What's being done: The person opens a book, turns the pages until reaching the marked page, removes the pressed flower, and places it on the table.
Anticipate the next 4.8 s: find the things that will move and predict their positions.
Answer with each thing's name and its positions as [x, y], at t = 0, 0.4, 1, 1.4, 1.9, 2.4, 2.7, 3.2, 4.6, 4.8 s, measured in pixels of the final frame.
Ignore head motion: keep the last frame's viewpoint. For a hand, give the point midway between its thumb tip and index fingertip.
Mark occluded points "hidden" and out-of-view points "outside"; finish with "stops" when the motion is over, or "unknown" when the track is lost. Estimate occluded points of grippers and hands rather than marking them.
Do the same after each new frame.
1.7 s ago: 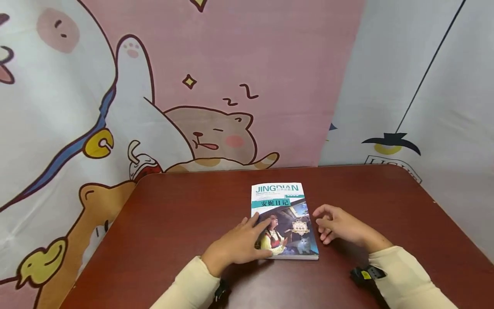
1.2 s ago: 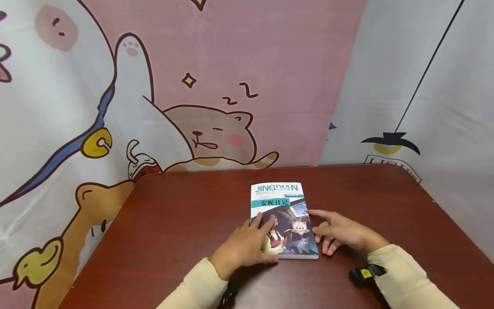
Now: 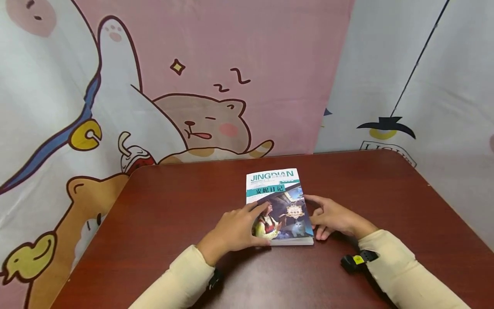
paperback book with teal and white illustrated cover: [277, 206] [277, 202] [274, 207] [267, 205] [259, 204] [254, 205] stops
left hand: [275, 224] [270, 221] [254, 214] [234, 212] [222, 214] [208, 211] [205, 216] [213, 227] [259, 216] [276, 221]

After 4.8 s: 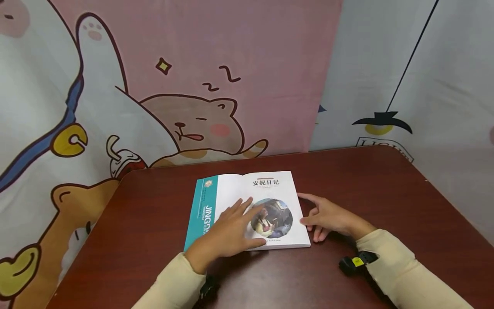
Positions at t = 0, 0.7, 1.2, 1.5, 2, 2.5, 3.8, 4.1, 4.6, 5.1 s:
left hand: [271, 224] [274, 231] [276, 234] [274, 232] [274, 225] [272, 210] [254, 217] [252, 221] [257, 221] [271, 233]

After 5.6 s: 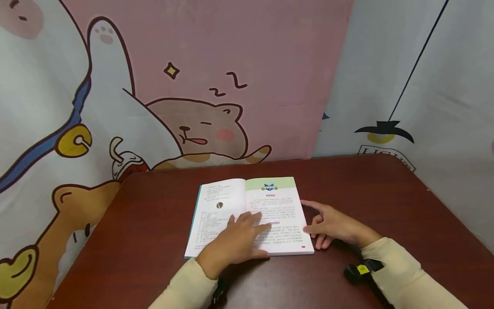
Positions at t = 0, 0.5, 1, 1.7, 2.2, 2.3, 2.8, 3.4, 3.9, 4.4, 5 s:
left hand: [277, 241] [277, 240] [278, 238] [273, 241] [278, 229] [277, 223] [277, 219] [269, 221] [269, 223] [265, 223] [263, 223]

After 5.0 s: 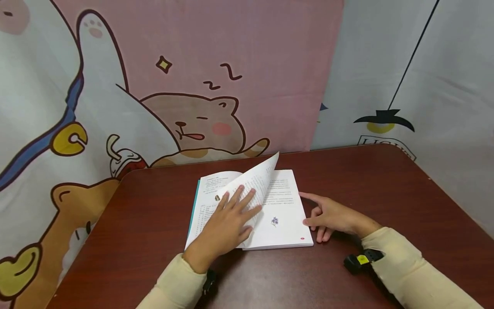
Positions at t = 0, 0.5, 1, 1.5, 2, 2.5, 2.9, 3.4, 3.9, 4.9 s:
left hand: [262, 217] [259, 220] [256, 219] [254, 217] [249, 219] [252, 221] [264, 226] [272, 230] unknown

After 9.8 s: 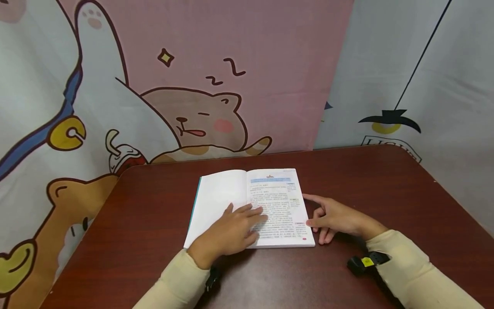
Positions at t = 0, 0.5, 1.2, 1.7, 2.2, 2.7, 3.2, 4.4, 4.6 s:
left hand: [268, 226] [274, 235] [273, 233] [273, 233] [272, 232] [272, 227] [276, 213] [267, 222] [268, 221]

